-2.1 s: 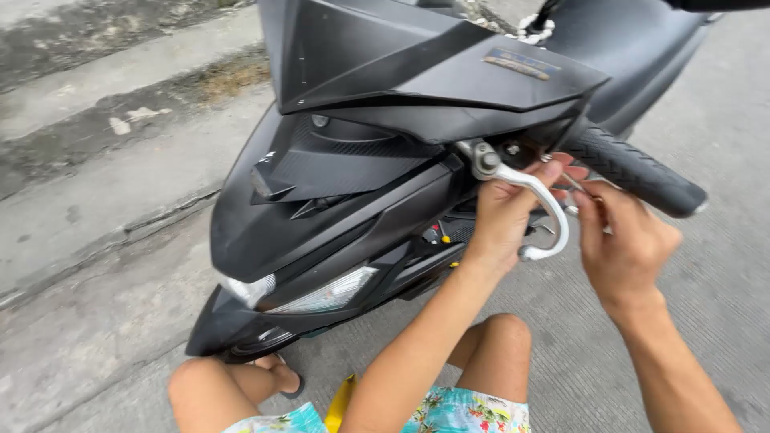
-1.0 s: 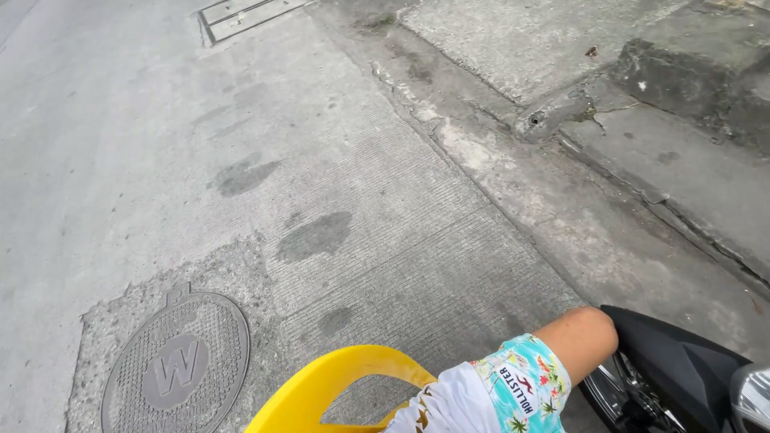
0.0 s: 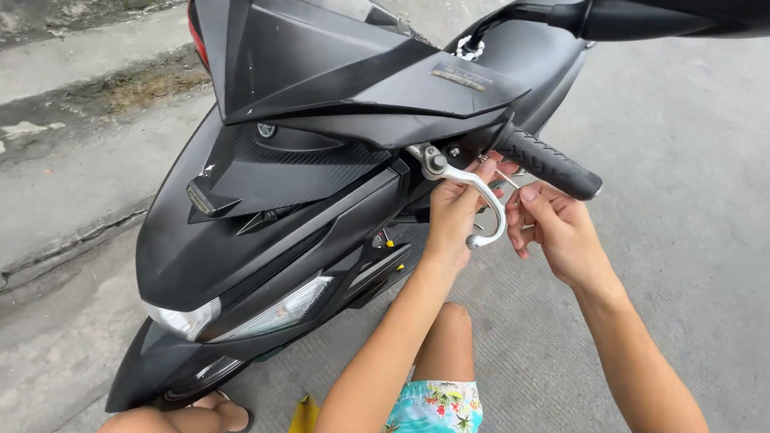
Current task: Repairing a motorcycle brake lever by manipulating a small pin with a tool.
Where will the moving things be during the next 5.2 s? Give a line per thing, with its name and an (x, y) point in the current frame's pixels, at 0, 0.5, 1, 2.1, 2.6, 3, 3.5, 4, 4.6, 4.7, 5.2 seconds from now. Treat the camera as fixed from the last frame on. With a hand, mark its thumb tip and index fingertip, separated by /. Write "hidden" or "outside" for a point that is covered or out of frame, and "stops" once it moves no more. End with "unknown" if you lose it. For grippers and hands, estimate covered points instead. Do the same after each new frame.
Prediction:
silver hex key: (508, 179) (503, 175) (504, 177) (491, 170) (449, 250) (420, 305) (420, 278) (435, 228) (464, 224) (469, 196) hidden
small metal bolt: (482, 158) hidden hidden (476, 148) (413, 222) (369, 274) hidden hidden (417, 211) (413, 206) (407, 185)
left hand: (493, 166)/(497, 156) (479, 159)/(489, 153) (480, 154)/(492, 154) (471, 153)/(491, 155) (454, 217)/(461, 219) (367, 275)/(372, 274) (412, 281)/(405, 295) (457, 238)/(438, 245) (463, 201)/(465, 205) (460, 197)/(462, 200) (442, 174)/(444, 190)
right hand: (523, 190)/(508, 204) (523, 180)/(503, 208) (530, 186)/(509, 196) (512, 184)/(506, 183) (487, 261)/(492, 248) (439, 307)/(433, 297) (434, 265)/(427, 256) (437, 212)/(421, 206) (445, 235)/(441, 239) (448, 220)/(433, 228) (433, 204)/(418, 208)

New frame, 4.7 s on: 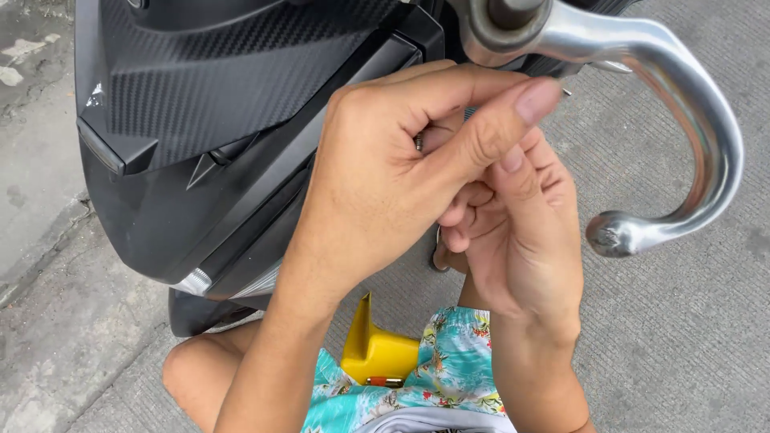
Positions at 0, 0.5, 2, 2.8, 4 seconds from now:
silver hex key: (564, 93) hidden (516, 14) hidden (504, 27)
small metal bolt: (417, 142) (399, 91) hidden hidden hidden
left hand: (540, 114)/(544, 109) (489, 47)/(495, 89) (467, 54)/(420, 133) (452, 109)/(409, 177) (457, 90)/(452, 61)
right hand: (508, 150)/(476, 163) (477, 113)/(445, 125) (430, 82)/(405, 110) (440, 139)/(412, 139) (480, 61)/(461, 93)

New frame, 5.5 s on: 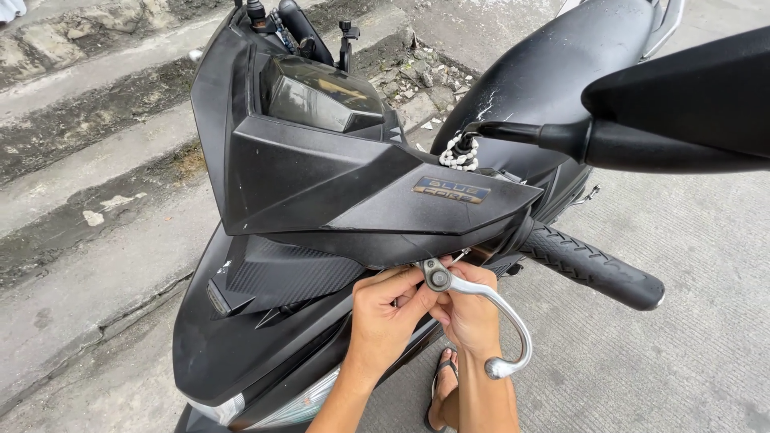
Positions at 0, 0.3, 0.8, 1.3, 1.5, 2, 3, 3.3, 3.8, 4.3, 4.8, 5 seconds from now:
silver hex key: (457, 259) (459, 257) (455, 255) (457, 255) (457, 256) (454, 258) (443, 323) outside outside hidden hidden hidden
left hand: (440, 282)/(442, 258) (442, 279)/(445, 255) (447, 280)/(448, 260) (450, 286)/(447, 265) (446, 281)/(449, 260) (450, 275)/(451, 289) (435, 348)/(434, 332) outside outside outside outside outside
right hand: (435, 269)/(431, 281) (448, 266)/(441, 290) (442, 260)/(422, 277) (455, 263)/(439, 264) (442, 264)/(441, 278) (446, 262)/(437, 267) (445, 327)/(436, 336) outside outside outside outside outside

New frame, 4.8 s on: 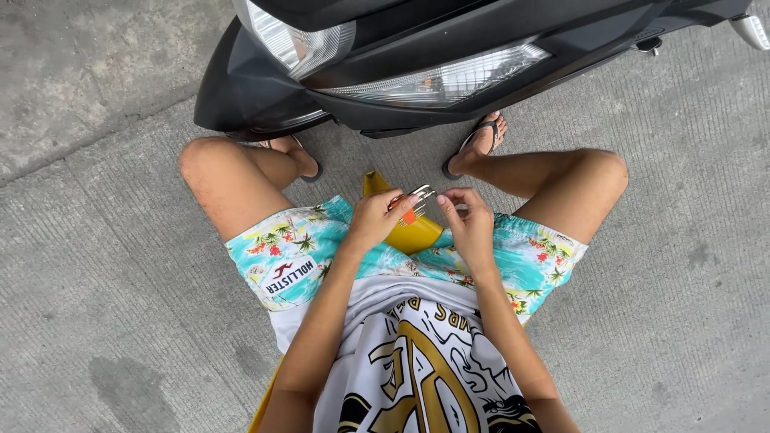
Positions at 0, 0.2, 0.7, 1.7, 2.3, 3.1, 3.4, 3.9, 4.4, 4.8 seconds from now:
silver hex key: hidden hidden hidden hidden hidden hidden hidden hidden (489, 135) (436, 180)
small metal bolt: hidden hidden hidden hidden hidden hidden hidden hidden (488, 146) (441, 192)
hex key set in orange holder: (409, 208) (415, 209) (422, 212) (381, 221) hidden hidden hidden hidden hidden hidden
thin silver hex key: hidden hidden hidden (685, 92) (736, 111) hidden hidden outside (590, 154) (485, 191)
left hand: (417, 200)/(396, 217) (422, 200)/(401, 213) (426, 204)/(401, 217) (390, 233)/(377, 228) (694, 58)/(678, 71) outside outside outside (485, 105)/(520, 109) (425, 172)/(448, 152)
right hand: (438, 198)/(441, 194) (429, 205)/(430, 200) (440, 205)/(440, 200) (706, 104)/(700, 100) outside/(768, 31) outside outside outside (621, 163)/(593, 194) (483, 194)/(494, 217)

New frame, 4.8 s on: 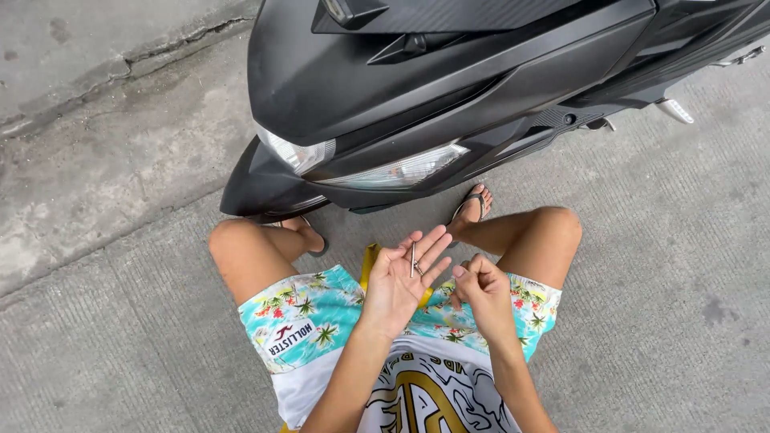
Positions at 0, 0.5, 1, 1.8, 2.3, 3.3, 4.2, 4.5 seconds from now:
hex key set in orange holder: hidden (384, 304) (398, 279) (395, 258) stops
thin silver hex key: (462, 265) (405, 291) (419, 271) (410, 267) (409, 266) (410, 269) hidden hidden
left hand: (403, 252)/(420, 234) (366, 284)/(368, 285) (397, 284)/(394, 285) (386, 256)/(388, 272) (389, 255)/(392, 273) (392, 256)/(395, 277) (397, 258)/(404, 283) (396, 261)/(404, 279)
right hand: (457, 268)/(469, 288) (413, 293)/(411, 292) (430, 276)/(425, 267) (414, 270)/(416, 267) (418, 270)/(418, 267) (419, 270)/(418, 266) (426, 267)/(429, 262) (418, 270)/(420, 265)

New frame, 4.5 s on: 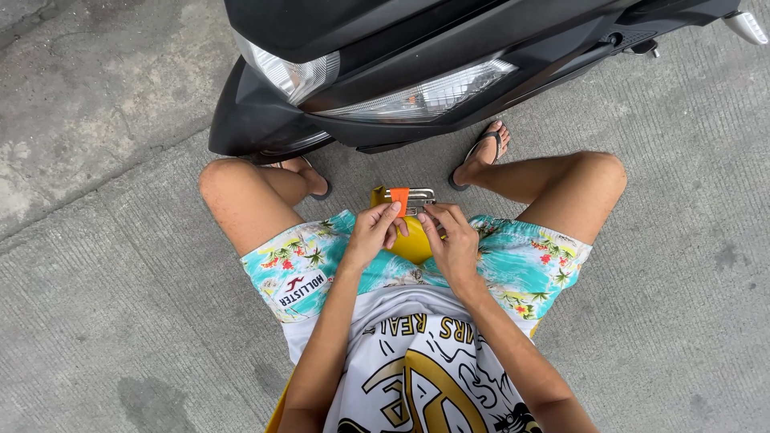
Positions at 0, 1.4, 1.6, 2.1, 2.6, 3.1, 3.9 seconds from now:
silver hex key: hidden hidden hidden hidden hidden (394, 211) (468, 190)
small metal bolt: hidden hidden hidden hidden hidden (399, 216) (420, 200)
hex key set in orange holder: (402, 201) (423, 230) (423, 229) (440, 241) (434, 238) hidden hidden
left hand: (398, 202)/(407, 221) (417, 231)/(420, 247) (416, 227)/(420, 241) (429, 238)/(432, 256) (428, 244)/(416, 255) (399, 205)/(415, 189) (418, 159)/(436, 168)
right hand: (422, 212)/(425, 206) (459, 242)/(442, 236) (450, 259)/(443, 232) (467, 235)/(454, 227) (447, 244)/(442, 224) (413, 243)/(410, 241) (469, 185)/(466, 161)

